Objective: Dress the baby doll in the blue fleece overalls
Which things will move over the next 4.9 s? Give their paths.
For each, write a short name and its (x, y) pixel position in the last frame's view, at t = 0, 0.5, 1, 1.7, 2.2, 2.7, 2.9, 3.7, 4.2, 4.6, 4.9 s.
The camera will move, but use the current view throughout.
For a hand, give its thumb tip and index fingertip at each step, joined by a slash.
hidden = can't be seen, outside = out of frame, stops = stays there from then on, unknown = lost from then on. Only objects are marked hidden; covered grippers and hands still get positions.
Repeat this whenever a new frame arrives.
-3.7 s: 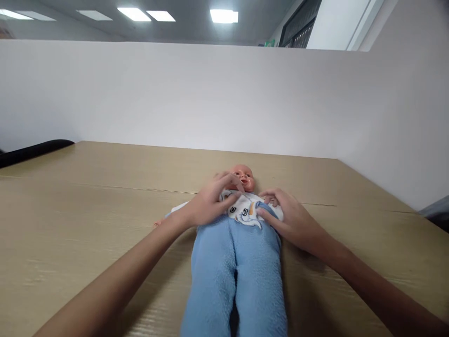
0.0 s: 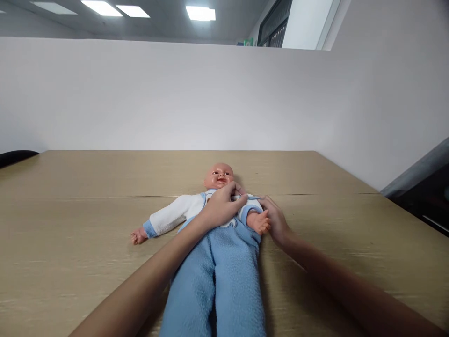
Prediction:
left hand: (249, 196)/(246, 198) (242, 195)/(241, 191) (238, 196)/(239, 187) (243, 196)/(238, 195) (241, 196)/(238, 197) (244, 195)/(241, 195) (251, 199)/(250, 199) (258, 221)/(250, 219) (256, 216)/(255, 205) (263, 221)/(264, 202) (264, 225)/(266, 197)

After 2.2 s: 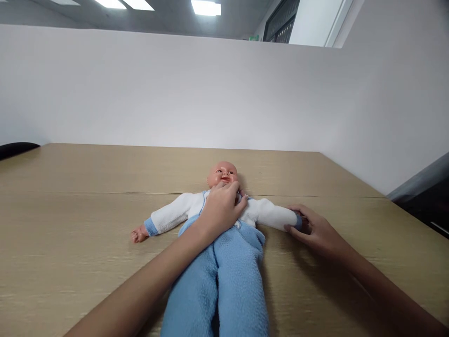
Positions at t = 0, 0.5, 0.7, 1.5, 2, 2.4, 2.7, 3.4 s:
left hand: (244, 196)/(241, 197) (247, 195)/(244, 195) (255, 200)/(254, 200) (262, 222)/(253, 220) (260, 217)/(258, 206) (267, 223)/(268, 202) (267, 226)/(270, 198) (253, 209)/(250, 190)
right hand: (287, 227)/(285, 213) (270, 248)/(262, 233) (264, 235)/(258, 244) (257, 223)/(258, 228) (277, 226)/(280, 204) (283, 226)/(286, 210) (278, 229)/(283, 211) (265, 242)/(262, 220)

